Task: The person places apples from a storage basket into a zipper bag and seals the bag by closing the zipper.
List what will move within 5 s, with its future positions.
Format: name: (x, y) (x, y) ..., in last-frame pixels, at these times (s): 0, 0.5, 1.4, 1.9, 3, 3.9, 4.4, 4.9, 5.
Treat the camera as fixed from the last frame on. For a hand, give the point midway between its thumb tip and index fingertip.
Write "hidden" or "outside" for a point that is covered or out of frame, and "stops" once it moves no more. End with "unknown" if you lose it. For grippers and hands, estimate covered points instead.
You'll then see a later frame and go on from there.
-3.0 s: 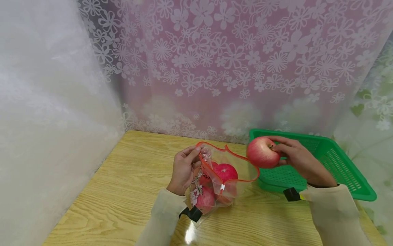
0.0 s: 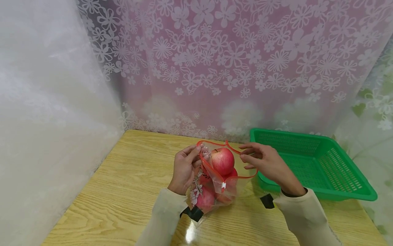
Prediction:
red-yellow apple: (222, 161) (222, 161) (222, 161) (222, 161) (222, 161) (212, 155) (206, 153) stops
left hand: (205, 146) (205, 146) (205, 146) (205, 146) (204, 147) (203, 149) (198, 147) (193, 135) (197, 136)
right hand: (243, 153) (243, 158) (235, 183) (225, 189) (230, 188) (236, 175) (236, 175) (235, 179) (235, 179)

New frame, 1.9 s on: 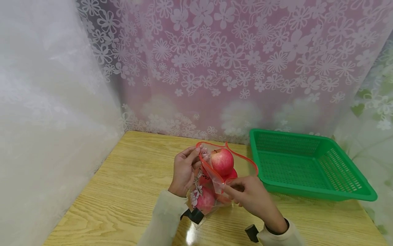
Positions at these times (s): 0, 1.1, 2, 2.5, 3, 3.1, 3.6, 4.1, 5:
red-yellow apple: (222, 162) (222, 162) (212, 156) (206, 154) (205, 155) (205, 155) (205, 155) (202, 162) hidden
clear printed zipper bag with red seal: (215, 180) (213, 179) (213, 180) (211, 181) (210, 181) (211, 181) (211, 181) (212, 183) (220, 171)
left hand: (204, 147) (203, 147) (203, 150) (198, 148) (193, 136) (197, 137) (209, 138) (207, 143) (195, 144)
right hand: (225, 189) (230, 189) (236, 175) (236, 176) (234, 179) (235, 180) (236, 182) (242, 176) (260, 151)

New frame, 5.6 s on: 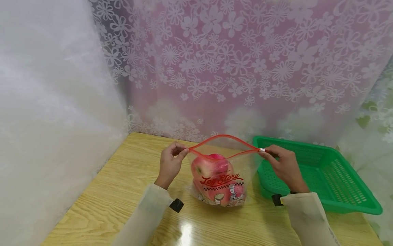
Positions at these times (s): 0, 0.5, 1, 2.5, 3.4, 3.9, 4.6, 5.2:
clear printed zipper bag with red seal: (220, 173) (220, 175) (220, 176) (222, 179) (229, 183) (230, 183) (227, 183) (225, 182)
left hand: (193, 149) (191, 152) (193, 154) (231, 151) (260, 157) (262, 160) (257, 161) (249, 160)

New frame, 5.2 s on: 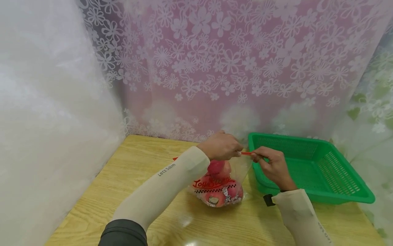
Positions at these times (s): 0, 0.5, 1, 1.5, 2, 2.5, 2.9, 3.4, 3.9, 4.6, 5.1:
clear printed zipper bag with red seal: (219, 179) (219, 178) (218, 178) (219, 178) (219, 177) (219, 177) (220, 176) (220, 175) (220, 178) (219, 199) (218, 184)
left hand: (242, 157) (234, 157) (223, 157) (215, 157) (199, 156) (186, 155) (188, 153) (191, 150) (189, 149) (189, 160) (192, 146)
right hand: (255, 157) (256, 156) (257, 156) (258, 155) (263, 156) (264, 157) (265, 157) (267, 158) (271, 161) (271, 167) (259, 153)

